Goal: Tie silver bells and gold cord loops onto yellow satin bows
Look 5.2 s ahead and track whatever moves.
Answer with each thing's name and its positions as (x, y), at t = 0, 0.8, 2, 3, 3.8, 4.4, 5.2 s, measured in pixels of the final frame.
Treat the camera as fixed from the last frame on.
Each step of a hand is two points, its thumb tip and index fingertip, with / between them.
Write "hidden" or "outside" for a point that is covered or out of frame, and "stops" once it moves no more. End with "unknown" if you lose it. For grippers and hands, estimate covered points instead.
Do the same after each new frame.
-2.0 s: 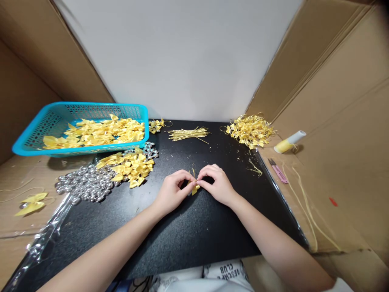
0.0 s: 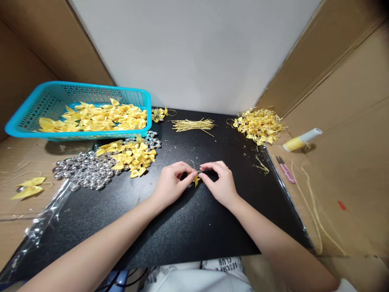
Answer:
right hand: (201, 174)/(199, 171) (200, 171)/(200, 170) (200, 174)/(200, 175) (196, 176)/(199, 179) stops

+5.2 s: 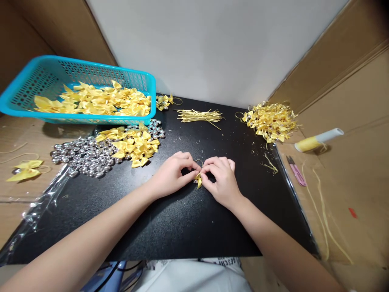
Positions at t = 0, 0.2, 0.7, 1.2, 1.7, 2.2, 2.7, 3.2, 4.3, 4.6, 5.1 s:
left hand: (199, 172)/(202, 175) (201, 175)/(201, 175) (200, 175)/(198, 178) (200, 173)/(198, 177) (199, 174)/(199, 175) (199, 174)/(195, 177) (199, 175)/(202, 174) (200, 175)/(197, 177) (197, 173)/(195, 178) (200, 175)/(198, 176) (194, 174)/(193, 179)

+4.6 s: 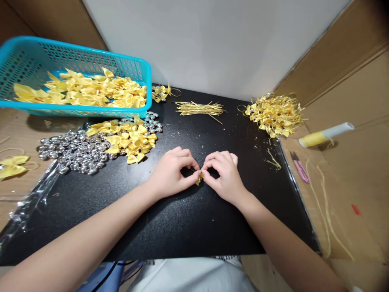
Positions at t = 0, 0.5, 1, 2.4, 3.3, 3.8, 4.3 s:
yellow satin bow with bell and gold cord: (199, 178) (199, 177) (199, 178) (199, 183) (200, 185) stops
left hand: (200, 172)/(198, 173) (194, 170)/(192, 175) (199, 173)/(198, 176) (201, 175)/(201, 177) (201, 179)/(199, 182) (199, 180)/(199, 183) (196, 178)/(199, 179)

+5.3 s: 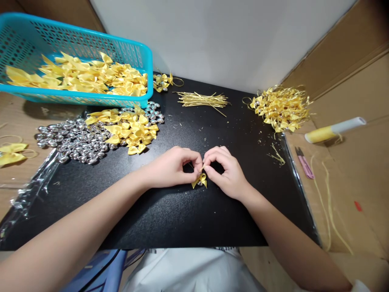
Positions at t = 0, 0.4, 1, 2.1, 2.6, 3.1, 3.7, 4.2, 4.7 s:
yellow satin bow with bell and gold cord: (200, 180) (200, 184) (201, 186) (202, 182) (202, 183) (200, 177) (204, 175) (204, 159) (206, 156)
left hand: (197, 175)/(198, 178) (195, 180)/(196, 181) (196, 182)/(198, 180) (197, 176)/(193, 164) (199, 176)/(195, 169) (196, 164)/(186, 173) (210, 170)/(206, 172) (206, 161)/(201, 154) (200, 163)/(203, 159)
right hand: (205, 166)/(207, 170) (204, 167)/(206, 171) (206, 165)/(207, 171) (206, 166)/(215, 179) (202, 172)/(211, 184) (204, 168)/(209, 180) (207, 167)/(208, 177) (227, 166)/(222, 175) (209, 164)/(209, 160)

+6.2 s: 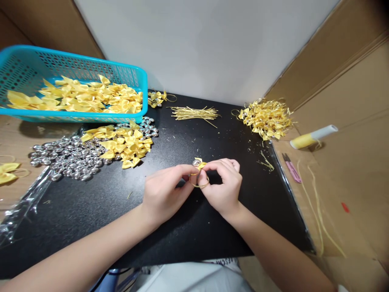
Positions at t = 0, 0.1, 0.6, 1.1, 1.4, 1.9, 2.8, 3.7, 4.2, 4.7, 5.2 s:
pink thread snips: (292, 168) (292, 168) (292, 168) (292, 168) (292, 168) (292, 168) (292, 168) (292, 168) (288, 165) (283, 159) (218, 179)
left hand: (195, 174)/(198, 174) (195, 175)/(196, 174) (196, 173)/(197, 171) (196, 174)/(197, 173) (195, 172)/(195, 173) (194, 171)/(194, 170) (200, 174)/(196, 171) (203, 172)/(199, 171) (203, 173)/(200, 170) stops
right hand: (203, 169)/(203, 175) (204, 169)/(204, 177) (205, 169)/(207, 175) (203, 168)/(205, 175) (205, 167)/(207, 176) (205, 166)/(207, 175) (206, 170)/(204, 172) (244, 158)/(243, 153) (283, 164)/(284, 168) (283, 156)/(276, 160) (213, 181)/(214, 183)

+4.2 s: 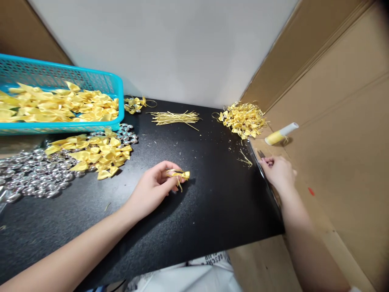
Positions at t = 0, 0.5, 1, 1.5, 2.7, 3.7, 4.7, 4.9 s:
pink thread snips: (265, 160) (256, 155) (196, 178) (198, 177) (197, 177) (193, 177) (196, 181) (195, 178)
left hand: (185, 175)/(181, 173) (183, 177)/(180, 173) (184, 178)/(182, 174) (184, 179)/(182, 176) (185, 181)/(183, 179) stops
right hand: (261, 160)/(262, 163) (256, 152)/(252, 156) (195, 182)/(197, 184) (197, 181)/(200, 182) (197, 179)/(202, 182) (198, 179)/(207, 184) stops

